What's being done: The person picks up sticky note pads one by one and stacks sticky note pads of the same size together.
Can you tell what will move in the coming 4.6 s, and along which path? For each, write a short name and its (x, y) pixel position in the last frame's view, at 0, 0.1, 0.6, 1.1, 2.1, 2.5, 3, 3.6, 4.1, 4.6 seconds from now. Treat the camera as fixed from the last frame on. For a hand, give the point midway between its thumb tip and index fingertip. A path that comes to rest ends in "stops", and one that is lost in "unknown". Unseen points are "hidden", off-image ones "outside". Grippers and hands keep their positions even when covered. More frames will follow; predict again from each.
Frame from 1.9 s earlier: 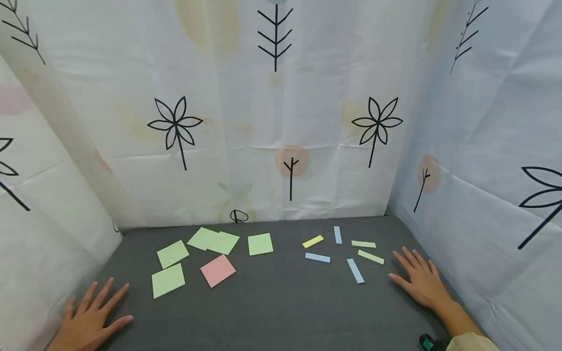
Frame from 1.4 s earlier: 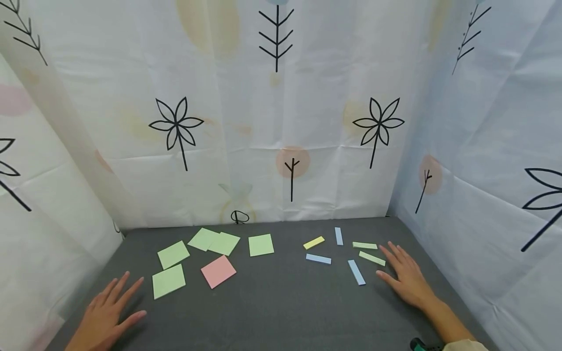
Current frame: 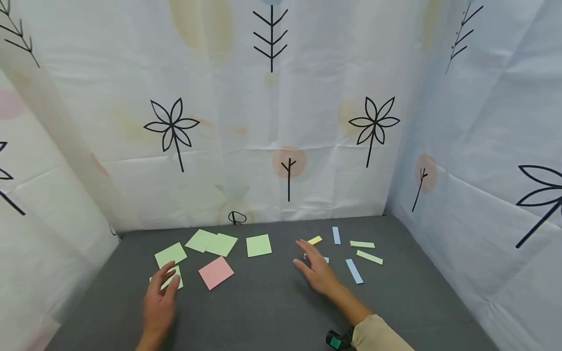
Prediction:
pink square sticky note pad: (216, 273) (216, 273) (216, 273) (216, 273) (225, 272) (239, 274) (244, 278) stops
left hand: (171, 269) (174, 268) (186, 272) (194, 274) (209, 276) (221, 276) (226, 279) (230, 280) (232, 287) (232, 285)
right hand: (294, 252) (289, 252) (266, 255) (245, 259) (241, 271) (253, 276) (258, 281) (262, 272) (251, 281) (253, 287)

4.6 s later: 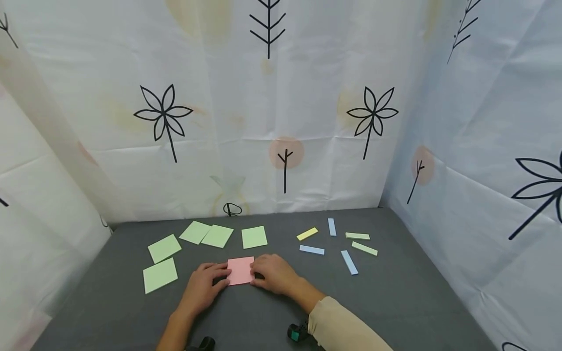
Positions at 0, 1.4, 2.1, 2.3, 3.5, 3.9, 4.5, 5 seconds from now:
green square sticky note pad: (254, 237) (254, 237) (254, 237) (254, 237) (255, 237) (256, 238) (264, 241) (272, 249)
right hand: (249, 280) (249, 274) (252, 273) (257, 261) (258, 247) (260, 248) (267, 251) (278, 260)

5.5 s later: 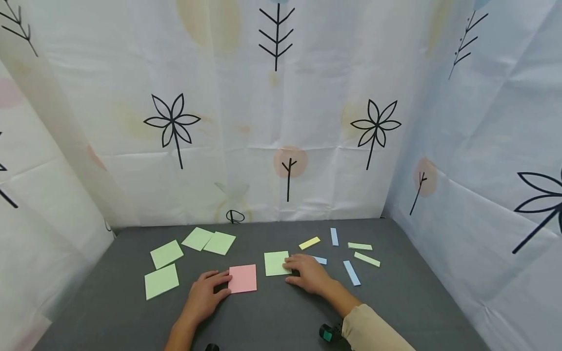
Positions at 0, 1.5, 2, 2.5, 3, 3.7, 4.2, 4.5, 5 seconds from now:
right hand: (283, 275) (284, 271) (269, 263) (267, 267) (267, 267) (272, 270) stops

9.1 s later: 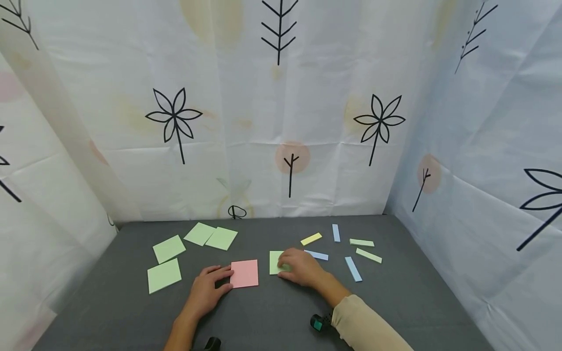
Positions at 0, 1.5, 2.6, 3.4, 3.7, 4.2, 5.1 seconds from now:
green square sticky note pad: (282, 262) (282, 263) (282, 262) (283, 262) (282, 262) (280, 263) (258, 269)
right hand: (277, 273) (277, 272) (278, 269) (285, 257) (286, 257) (284, 255) (262, 260)

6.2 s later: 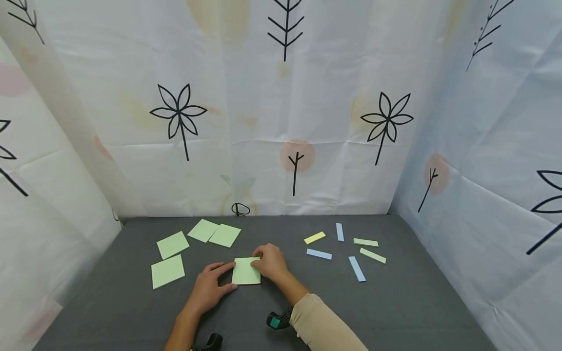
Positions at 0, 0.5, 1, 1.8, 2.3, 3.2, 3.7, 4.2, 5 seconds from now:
green square sticky note pad: (225, 235) (225, 235) (225, 235) (225, 235) (225, 235) (225, 235) (225, 235) (225, 239) (218, 254)
right hand: (251, 262) (250, 262) (250, 262) (253, 268) (252, 274) (253, 275) unknown

